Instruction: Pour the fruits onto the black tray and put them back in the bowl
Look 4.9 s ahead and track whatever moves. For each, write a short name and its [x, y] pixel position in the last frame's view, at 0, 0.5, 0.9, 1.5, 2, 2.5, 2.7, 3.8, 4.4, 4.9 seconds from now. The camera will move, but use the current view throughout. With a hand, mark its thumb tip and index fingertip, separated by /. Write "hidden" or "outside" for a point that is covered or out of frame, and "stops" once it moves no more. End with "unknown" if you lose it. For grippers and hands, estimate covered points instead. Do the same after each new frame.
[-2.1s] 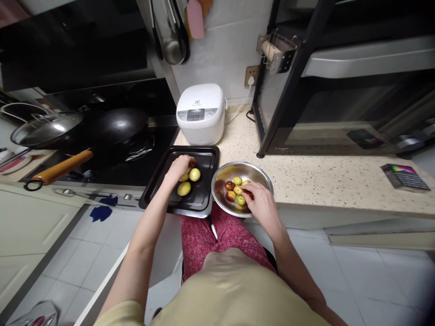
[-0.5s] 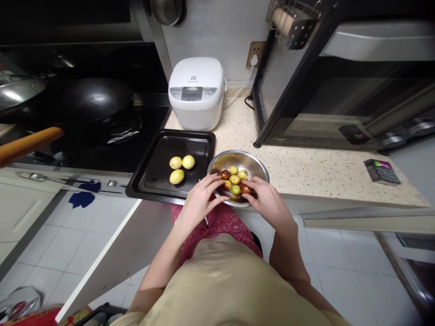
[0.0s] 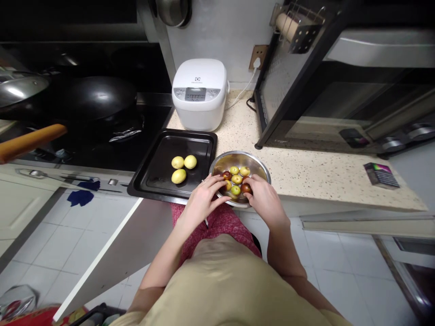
large yellow fruit: [179, 176] [179, 176] [179, 176] [178, 176] [185, 175] [226, 184] [230, 179] [233, 174] stops
large yellow fruit: [190, 161] [190, 161] [190, 161] [190, 161] [190, 161] [190, 161] [190, 161] [190, 161] [193, 161] [222, 168]
left hand: [230, 199]/[231, 183] [231, 198]/[230, 184] [231, 199]/[231, 185] [182, 176]/[178, 168] [188, 178]/[187, 167] [228, 192]/[231, 178] [227, 190]/[230, 176] [222, 189]/[227, 174] [191, 167]/[196, 155] [222, 176]/[225, 159]
right hand: [249, 192]/[241, 186] [244, 181]/[241, 174] [250, 180]/[239, 173] [250, 177]/[242, 172] [255, 176]/[247, 172] [222, 190]/[224, 176] [226, 185]/[229, 173] [232, 180]/[232, 166] [240, 179]/[239, 167] [240, 179]/[240, 168]

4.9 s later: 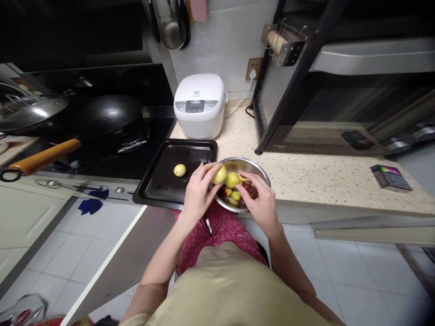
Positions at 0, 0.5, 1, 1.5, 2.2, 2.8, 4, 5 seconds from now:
large yellow fruit: [220, 175] [248, 177] [246, 175] [248, 179] [248, 179] [247, 180] [253, 178] [244, 176]
large yellow fruit: [179, 170] [179, 170] [179, 170] [179, 170] [181, 169] [189, 170] [243, 187] [234, 188]
left hand: [220, 182]/[223, 166] [235, 193]/[240, 175] [232, 195]/[237, 179] [231, 195]/[237, 179] [184, 176]/[185, 164] [192, 175]/[193, 166] [243, 195]/[251, 187] [242, 199]/[239, 171]
right hand: [238, 185]/[237, 174] [244, 184]/[250, 170] [243, 181]/[246, 170] [242, 183]/[245, 171] [245, 186]/[246, 171] [249, 185]/[244, 172] [254, 184]/[250, 170] [246, 183]/[243, 168]

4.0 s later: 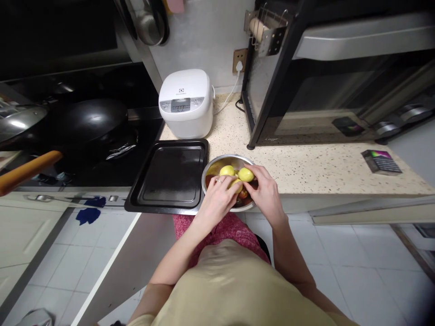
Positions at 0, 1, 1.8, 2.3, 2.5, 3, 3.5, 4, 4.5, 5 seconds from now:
stainless steel bowl: [231, 183] [231, 183] [231, 183] [231, 183] [231, 183] [231, 183] [231, 183] [230, 181] [202, 161] [180, 165]
large yellow fruit: [227, 171] [221, 172] [224, 171] [223, 173] [223, 173] [223, 173] [223, 173] [220, 174] [185, 159] [171, 171]
large yellow fruit: [245, 175] [237, 174] [240, 177] [240, 177] [240, 177] [240, 177] [240, 177] [238, 176] [204, 153] [171, 166]
large yellow fruit: [236, 185] [228, 187] [228, 186] [228, 185] [228, 185] [228, 185] [228, 185] [227, 186] [191, 172] [174, 182]
small red and yellow jujube: [220, 190] [220, 190] [220, 190] [220, 190] [220, 190] [220, 190] [220, 190] [209, 187] [197, 183] [187, 180]
small green jujube: [230, 194] [230, 194] [230, 194] [230, 194] [230, 194] [230, 194] [230, 194] [230, 192] [208, 172] [191, 170]
small red jujube: [243, 194] [243, 194] [243, 194] [243, 194] [243, 194] [243, 194] [243, 194] [242, 190] [216, 165] [190, 163]
left hand: [237, 193]/[244, 184] [237, 197]/[231, 169] [236, 198]/[230, 168] [221, 197]/[220, 174] [207, 194]/[211, 183] [203, 202]/[209, 196] [202, 210]/[209, 203] [226, 212]/[224, 187] [208, 201]/[189, 167] [188, 191]/[166, 164]
right hand: [247, 181]/[242, 167] [239, 180]/[235, 166] [243, 185]/[238, 169] [247, 183]/[245, 171] [255, 183]/[251, 174] [262, 194]/[257, 186] [258, 193]/[265, 181] [246, 190]/[243, 190] [222, 160]/[219, 164] [191, 154]/[193, 160]

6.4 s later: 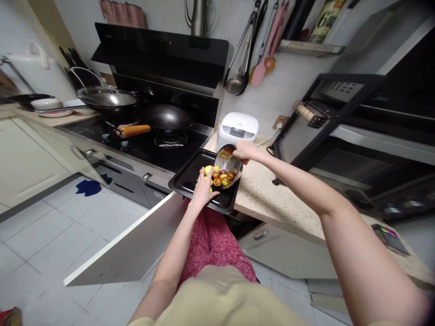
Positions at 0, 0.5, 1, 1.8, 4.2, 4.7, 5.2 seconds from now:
stainless steel bowl: [227, 168] [234, 165] [246, 162] [261, 198] stops
large yellow fruit: [208, 171] [208, 172] [208, 173] [213, 181] stops
large yellow fruit: [216, 171] [212, 169] [210, 170] [207, 172] stops
small red and yellow jujube: [217, 182] [216, 188] [220, 189] hidden [259, 194] stops
small yellow jujube: [223, 176] [218, 173] [217, 168] stops
left hand: [217, 194]/[213, 168] [218, 194]/[214, 169] [218, 194]/[215, 170] [221, 196]/[226, 187] outside [237, 206]/[238, 201] [227, 197]/[228, 192]
right hand: [236, 156]/[238, 160] [240, 153]/[241, 157] [256, 153]/[257, 154] [279, 208]/[279, 208] [255, 198]/[255, 190] [260, 200]/[253, 195] [262, 199]/[255, 193]

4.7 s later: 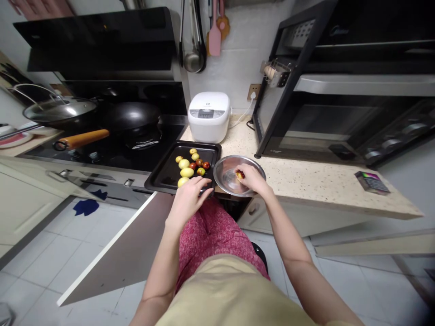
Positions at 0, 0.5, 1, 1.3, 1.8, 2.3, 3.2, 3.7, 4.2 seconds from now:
small green jujube: [201, 171] [201, 171] [203, 172] [204, 173] [224, 182] [234, 178] stops
small red jujube: [206, 165] [206, 165] [206, 165] [206, 165] [206, 165] [206, 165] [206, 165] [208, 163] [222, 159]
left hand: [212, 190]/[213, 185] [205, 183]/[206, 178] [201, 177]/[207, 171] [203, 177]/[207, 171] [227, 188]/[228, 177] [225, 189]/[229, 180] [215, 185]/[220, 180] [204, 168]/[209, 168] [223, 165]/[226, 159]
right hand: [242, 178]/[234, 175] [244, 176]/[237, 172] [251, 177]/[246, 174] [253, 180]/[249, 180] [231, 190]/[227, 180] [234, 182]/[230, 176] [237, 177]/[233, 174] [255, 185]/[249, 185] [254, 191]/[249, 190]

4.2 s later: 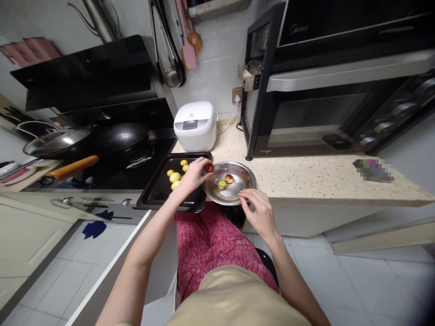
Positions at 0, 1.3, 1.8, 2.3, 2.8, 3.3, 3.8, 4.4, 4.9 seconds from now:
small red jujube: [209, 168] [236, 183] stops
small brownish-red jujube: hidden hidden [192, 174] [210, 176] [222, 187] [222, 186] [220, 186] [221, 191] [221, 191]
left hand: [211, 174]/[214, 168] [202, 174]/[205, 168] [191, 179]/[195, 175] [211, 181]/[212, 176] [222, 193]/[223, 188] [220, 190]/[221, 184] [219, 190]/[219, 182] [193, 179]/[194, 175] [186, 182]/[190, 180]

